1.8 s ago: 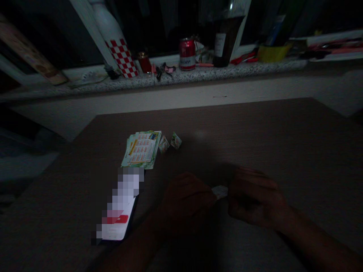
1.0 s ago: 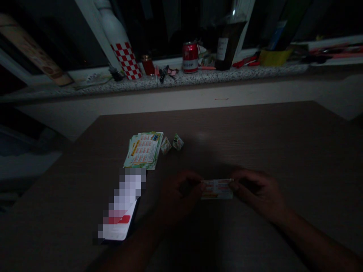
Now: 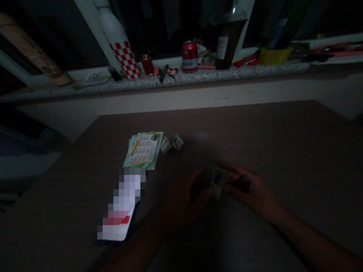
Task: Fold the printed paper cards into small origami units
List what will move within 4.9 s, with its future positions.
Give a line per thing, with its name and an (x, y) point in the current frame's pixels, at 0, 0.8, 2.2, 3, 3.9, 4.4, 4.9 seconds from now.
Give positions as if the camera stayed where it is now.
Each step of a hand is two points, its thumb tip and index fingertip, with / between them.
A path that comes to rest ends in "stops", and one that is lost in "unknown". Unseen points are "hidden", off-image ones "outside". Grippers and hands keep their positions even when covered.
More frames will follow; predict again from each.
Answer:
printed paper card: (217, 182) (221, 191) (218, 190) stops
left hand: (210, 191)/(207, 170) (204, 202)/(218, 201) (210, 195)/(209, 197) (211, 188)/(209, 190) (210, 187)/(208, 188) (210, 188)/(211, 186) (210, 187)/(209, 189)
right hand: (221, 188)/(216, 167) (227, 180)/(220, 181) (223, 199)/(212, 191) (219, 197)/(216, 190) (226, 184)/(218, 168) (226, 186)/(215, 172) (220, 193)/(215, 189)

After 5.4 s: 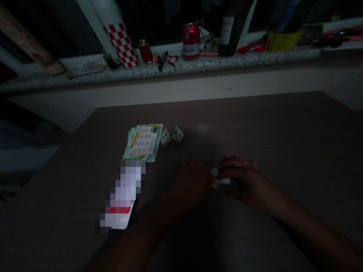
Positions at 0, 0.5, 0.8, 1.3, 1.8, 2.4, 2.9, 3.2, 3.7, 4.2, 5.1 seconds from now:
printed paper card: (218, 180) (219, 180) (218, 181) (218, 181) (218, 181) (216, 180) (215, 180) (215, 180) (212, 172) (213, 173) (216, 175)
left hand: (210, 177)/(209, 178) (211, 177)/(208, 178) (211, 177)/(208, 178) (211, 177)/(208, 178) (211, 177)/(208, 179) (219, 187)/(205, 180) (199, 178)/(196, 179) (197, 179)/(197, 177) (206, 178)/(207, 179) stops
right hand: (221, 187)/(216, 179) (222, 187)/(215, 177) (224, 187)/(212, 178) (222, 189)/(212, 178) (219, 188)/(211, 178) (223, 188)/(212, 178) (223, 189)/(213, 178) (226, 194)/(212, 178) (222, 181)/(215, 179) (225, 180)/(222, 181) (226, 188)/(225, 188)

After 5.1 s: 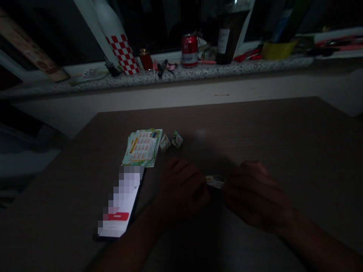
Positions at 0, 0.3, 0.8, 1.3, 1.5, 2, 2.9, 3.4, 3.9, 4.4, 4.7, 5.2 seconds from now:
printed paper card: (214, 181) (211, 179) (214, 184) (217, 187) (217, 189) (208, 191) (210, 189) (212, 180) (215, 182) (215, 184) (214, 181) (208, 174)
left hand: (206, 184)/(204, 188) (191, 176)/(191, 178) (205, 186)/(209, 184) (212, 190)/(211, 188) (212, 189)/(211, 189) (210, 186)/(204, 168) (209, 184)/(204, 180) (208, 187)/(208, 180) (210, 185)/(210, 187) (213, 189)/(213, 191) (210, 185)/(211, 187) (189, 170)/(189, 172)
right hand: (223, 195)/(223, 195) (231, 190)/(230, 192) (228, 189)/(225, 187) (223, 188)/(223, 186) (222, 190)/(220, 186) (223, 193)/(227, 200) (221, 188)/(223, 192) (225, 187)/(223, 186) (225, 187)/(224, 188) (222, 192)/(221, 196) (222, 192)/(222, 194) (227, 187)/(228, 191)

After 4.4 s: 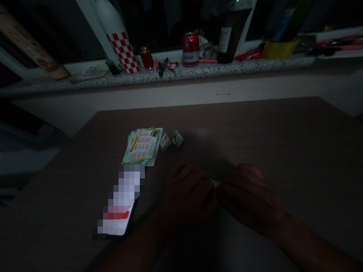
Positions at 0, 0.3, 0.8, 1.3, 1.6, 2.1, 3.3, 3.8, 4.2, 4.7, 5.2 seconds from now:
printed paper card: (215, 183) (214, 180) (208, 173) (218, 185) (220, 179) (220, 180) (216, 175) (219, 179) (219, 184) (219, 191) (218, 193)
left hand: (213, 188)/(213, 190) (210, 183)/(211, 186) (189, 169)/(189, 171) (213, 190)/(215, 192) (209, 187)/(212, 188) (210, 179)/(206, 180) (208, 178)/(213, 183) (210, 180)/(216, 193) (210, 183)/(211, 178) (216, 187)/(215, 188) (217, 188)/(218, 191)
right hand: (222, 191)/(221, 195) (222, 191)/(222, 193) (227, 185)/(228, 189) (225, 187)/(227, 188) (232, 175)/(235, 177) (217, 184)/(221, 169) (236, 172)/(231, 163) (226, 193)/(225, 186) (221, 191)/(223, 194) (217, 197)/(219, 200) (218, 198)/(221, 202)

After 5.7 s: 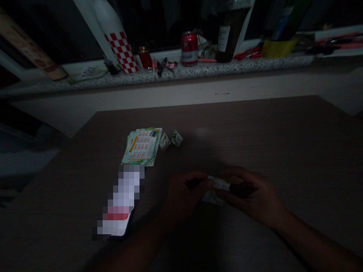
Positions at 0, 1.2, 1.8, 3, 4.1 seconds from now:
printed paper card: (216, 190) (217, 186) (219, 190) (212, 183) (217, 175)
left hand: (213, 183)/(212, 183) (209, 180)/(211, 180) (210, 181)/(211, 181) (204, 173)/(203, 175) (206, 181)/(203, 183)
right hand: (219, 191)/(219, 178) (220, 183)/(223, 184) (222, 179)/(224, 183) (216, 187)/(221, 199) (229, 171)/(229, 175)

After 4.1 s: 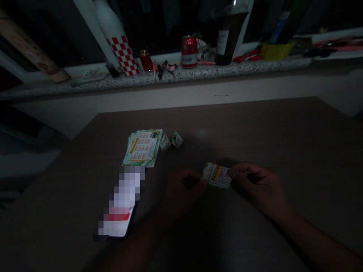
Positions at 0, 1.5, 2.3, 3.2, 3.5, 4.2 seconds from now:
printed paper card: (217, 175) (216, 194) (219, 191) (215, 193) (210, 201) (208, 182)
left hand: (207, 182)/(203, 184) (216, 192)/(215, 200) (216, 200)/(212, 208) (217, 192)/(208, 204) (214, 190)/(209, 201) (195, 184)/(199, 172)
right hand: (229, 172)/(229, 176) (226, 186)/(225, 188) (223, 191)/(224, 194) (222, 182)/(220, 186) (220, 189)/(213, 173) (221, 183)/(221, 187)

